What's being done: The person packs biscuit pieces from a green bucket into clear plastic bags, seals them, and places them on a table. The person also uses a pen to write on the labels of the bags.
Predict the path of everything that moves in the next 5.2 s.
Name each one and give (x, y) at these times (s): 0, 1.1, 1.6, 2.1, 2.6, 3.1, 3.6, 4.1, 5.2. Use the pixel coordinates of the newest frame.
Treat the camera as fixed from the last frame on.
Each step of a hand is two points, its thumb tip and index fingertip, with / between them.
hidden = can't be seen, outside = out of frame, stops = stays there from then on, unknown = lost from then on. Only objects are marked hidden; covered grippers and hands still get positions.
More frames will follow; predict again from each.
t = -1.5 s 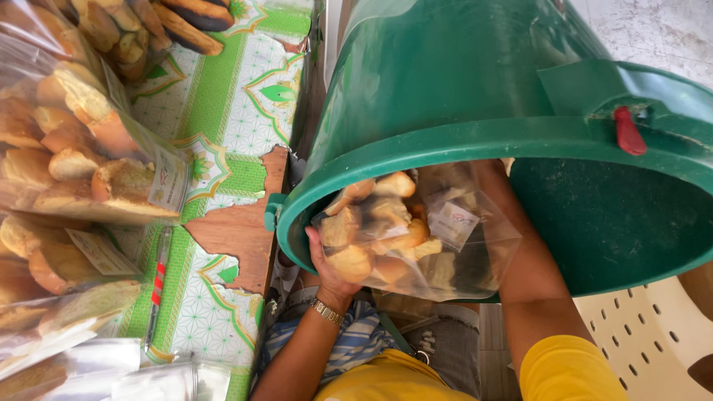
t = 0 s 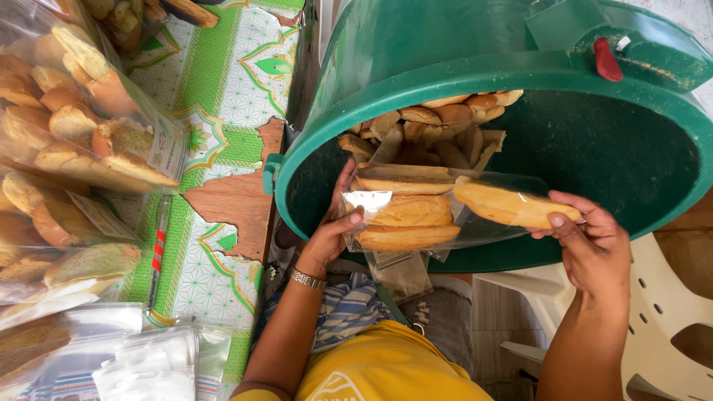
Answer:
clear plastic bag filled with biscuits: (418, 209) (433, 235) (440, 210) (442, 212) (416, 229) (411, 239) (411, 229) (410, 222) (396, 198)
long toasted biscuit piece: (515, 206) (414, 224) hidden hidden hidden hidden hidden hidden hidden
left hand: (361, 217)/(351, 161) (371, 214)/(386, 204) (332, 192)/(396, 199) (324, 211)/(380, 201) (344, 210)/(376, 209) (339, 209)/(374, 206) (342, 207)/(375, 205) (344, 204)/(381, 203) (335, 196)/(391, 197)
right hand: (560, 219)/(554, 199) (468, 246)/(459, 228) (497, 213)/(486, 200) (508, 205)/(484, 188) (491, 231)/(449, 186) (470, 238)/(431, 205) (460, 224)/(419, 194) (442, 223)/(403, 224) (437, 250)/(428, 233)

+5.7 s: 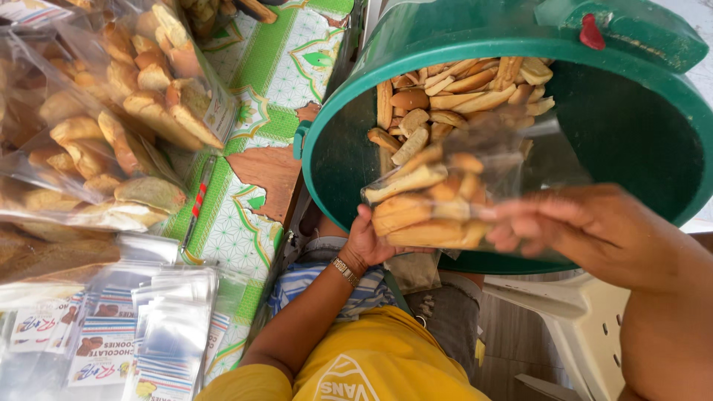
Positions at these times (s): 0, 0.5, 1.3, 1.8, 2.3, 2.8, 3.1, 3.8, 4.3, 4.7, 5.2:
clear plastic bag filled with biscuits: (440, 198) (467, 237) (461, 230) (485, 211) (443, 252) (192, 7) outside outside stops
empty clear plastic bag with label: hidden hidden hidden hidden hidden (409, 248) (409, 248) (409, 248) (426, 230) (442, 226) (442, 214)
left hand: (357, 205)/(412, 197) (373, 200)/(409, 186) (404, 216)/(420, 202) (378, 207)/(406, 184) (430, 341)/(385, 174) (226, 2)/outside outside (427, 188)/(420, 160) (399, 189)/(363, 157) (423, 170)/(416, 156) (408, 138)/(406, 173)
right hand: (529, 217)/(493, 199) (509, 264)/(492, 236) (501, 254)/(496, 227) (558, 275)/(548, 246) (488, 273)/(496, 262) (552, 208)/(582, 190) (512, 212)/(523, 190) (439, 215)/(468, 201) (432, 223)/(426, 217) (457, 167)/(456, 170) (425, 157)/(423, 166)

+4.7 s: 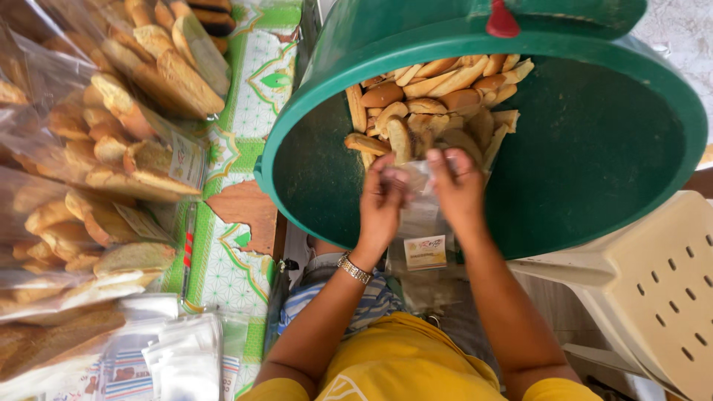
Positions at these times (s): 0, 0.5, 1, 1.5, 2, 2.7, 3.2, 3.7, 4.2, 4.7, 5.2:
empty clear plastic bag with label: (421, 228) (415, 218) (427, 219) (429, 222) (427, 199) (417, 190) (408, 173) (429, 149) (462, 209) (446, 235) (446, 248)
left hand: (395, 175)/(386, 161) (374, 146)/(379, 180) (407, 185)/(408, 183) (413, 199)/(416, 195) (409, 203)/(401, 197) (363, 202)/(377, 162) (423, 232)/(449, 202) (434, 238)/(451, 207) (486, 306)/(516, 282) (395, 170)/(402, 172) (382, 179)/(396, 183)
right hand: (429, 164)/(431, 166) (387, 165)/(389, 173) (428, 160)/(437, 175) (427, 163)/(440, 177) (426, 199)/(447, 177) (468, 196)/(471, 190) (445, 207)/(457, 166) (426, 202)/(437, 168) (427, 167)/(432, 139) (416, 219)/(410, 193) (405, 228)/(394, 203)

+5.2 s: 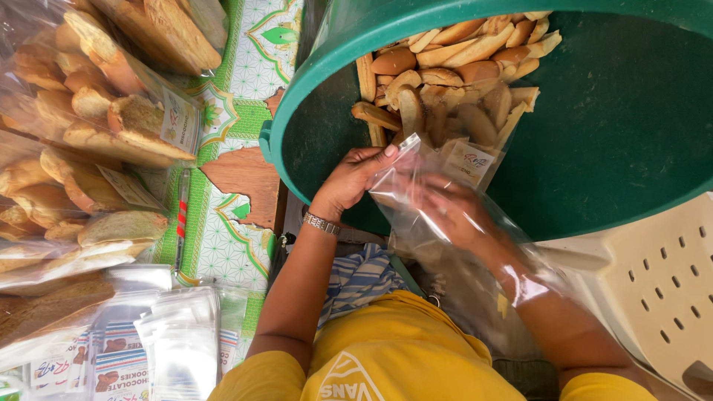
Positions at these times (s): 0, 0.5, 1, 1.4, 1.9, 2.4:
empty clear plastic bag with label: (459, 228) (457, 239) (449, 239) (445, 232) (446, 216) (444, 225)
left hand: (393, 153)/(406, 158) (385, 153)/(400, 160) (385, 157)/(400, 165) (380, 153)/(397, 157) (383, 150)/(401, 153) (392, 173)/(406, 178)
right hand: (415, 206)/(404, 179) (404, 205)/(399, 187) (405, 205)/(397, 180) (405, 208)/(395, 197) (406, 222)/(397, 210) (405, 227)/(399, 199)

